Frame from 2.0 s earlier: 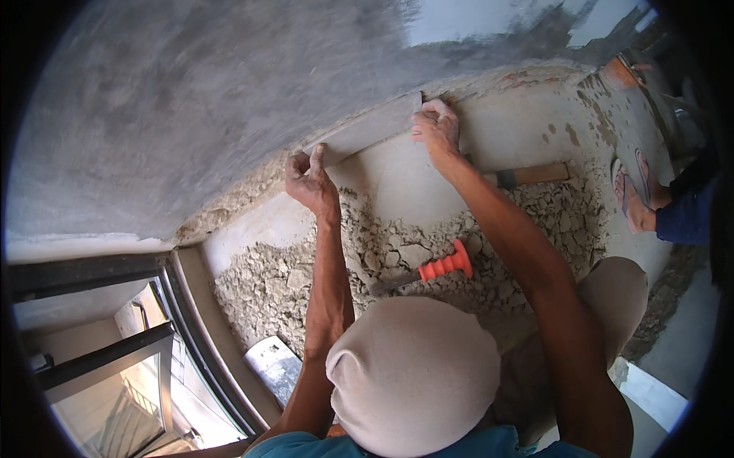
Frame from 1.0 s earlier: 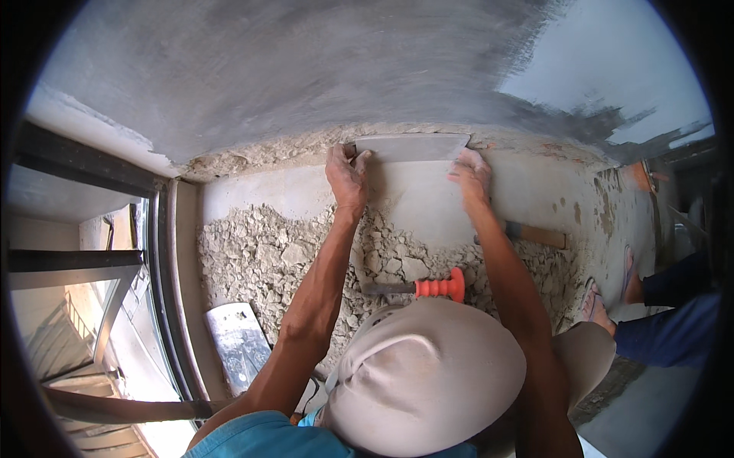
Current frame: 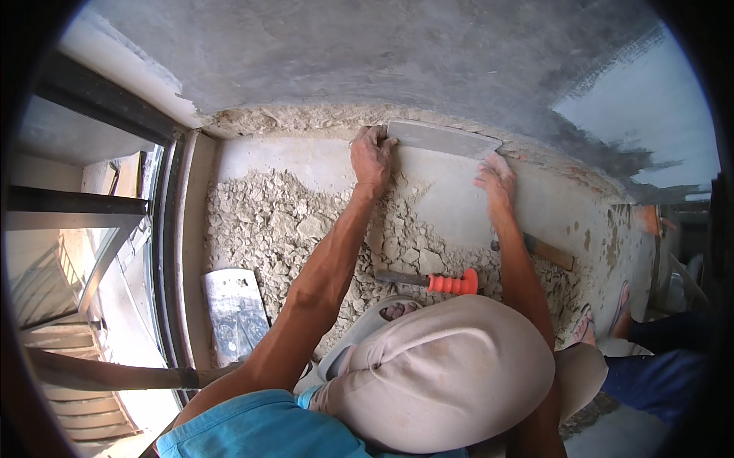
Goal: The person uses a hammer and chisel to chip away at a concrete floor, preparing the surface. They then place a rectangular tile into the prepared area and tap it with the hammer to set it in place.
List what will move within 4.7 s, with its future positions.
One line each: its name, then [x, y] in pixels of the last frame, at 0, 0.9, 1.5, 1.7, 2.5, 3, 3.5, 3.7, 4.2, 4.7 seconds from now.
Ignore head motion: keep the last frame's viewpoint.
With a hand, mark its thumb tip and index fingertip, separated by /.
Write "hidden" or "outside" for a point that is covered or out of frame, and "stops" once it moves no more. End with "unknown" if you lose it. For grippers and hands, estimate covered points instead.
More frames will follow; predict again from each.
gray rectangular tile: [444, 139] [409, 133] [368, 129] [348, 127] [310, 128] [262, 133] [259, 134] [259, 136] [255, 140] [248, 138]
left hand: [392, 140]/[384, 138] [361, 132]/[354, 136] [323, 129]/[311, 136] [311, 130]/[295, 135] [350, 134]/[311, 113] [301, 131]/[263, 120] [291, 139]/[263, 120] [292, 139]/[264, 121] [288, 142]/[265, 125] [270, 139]/[250, 126]
right hand: [482, 168]/[490, 153] [453, 175]/[461, 149] [416, 177]/[423, 144] [397, 169]/[404, 136] [365, 173]/[369, 135] [324, 187]/[323, 147] [320, 186]/[321, 146] [320, 187]/[322, 147] [327, 197]/[323, 154] [392, 205]/[376, 178]

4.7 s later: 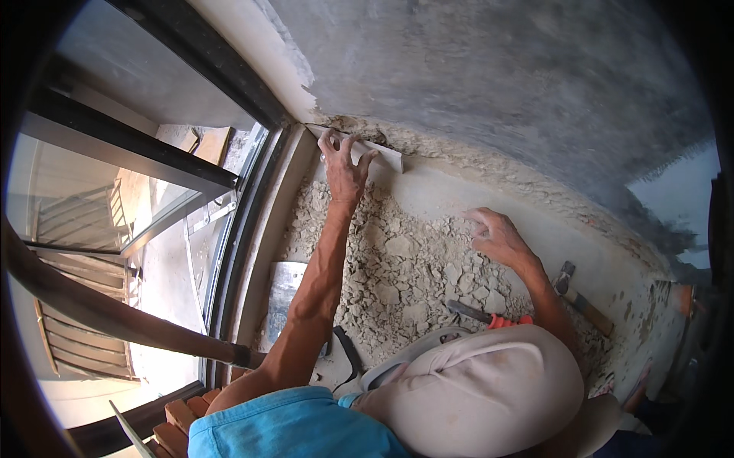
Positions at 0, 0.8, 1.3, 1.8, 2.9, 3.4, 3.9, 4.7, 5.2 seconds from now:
left hand: [375, 153]/[360, 136] [387, 165]/[356, 144] [419, 194]/[394, 168] [509, 292]/[515, 257] [502, 215]/[479, 182] [493, 207]/[469, 177] [507, 219]/[490, 188] [546, 303]/[551, 285] [473, 236]/[472, 202]
right hand: [475, 242]/[465, 214] [567, 320]/[558, 299] [588, 337]/[583, 319] [591, 337]/[585, 313] [588, 329]/[586, 314] [589, 334]/[586, 313] [589, 334]/[586, 315] [587, 334]/[583, 316] [582, 303]/[582, 292]

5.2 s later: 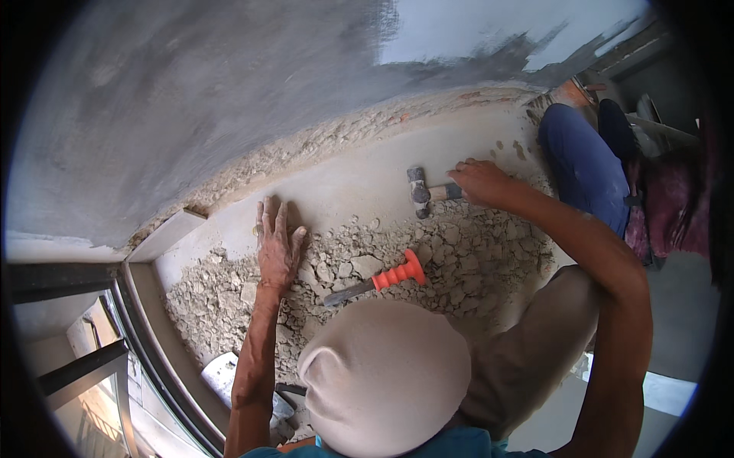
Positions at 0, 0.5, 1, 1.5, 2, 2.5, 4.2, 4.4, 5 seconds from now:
wooden-handled hammer: [453, 191] [459, 199] [430, 234] [428, 227] stops
right hand: [466, 188]/[458, 179] [459, 205]/[456, 194] [437, 244]/[432, 226] [383, 188]/[373, 152] [415, 156]/[426, 126] [447, 142]/[465, 125] [476, 213]/[480, 211] [493, 201]/[495, 197] [549, 255]/[531, 241]

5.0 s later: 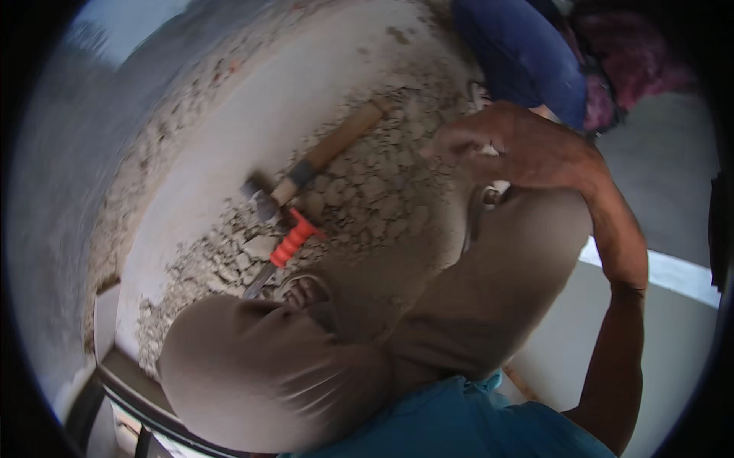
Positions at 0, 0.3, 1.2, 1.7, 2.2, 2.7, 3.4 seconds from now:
right hand: [488, 177]/[458, 160] [547, 199]/[518, 189] [319, 125]/[311, 126] [280, 128]/[274, 132] [444, 160]/[412, 159] [557, 292]/[521, 278] [568, 299]/[550, 279]

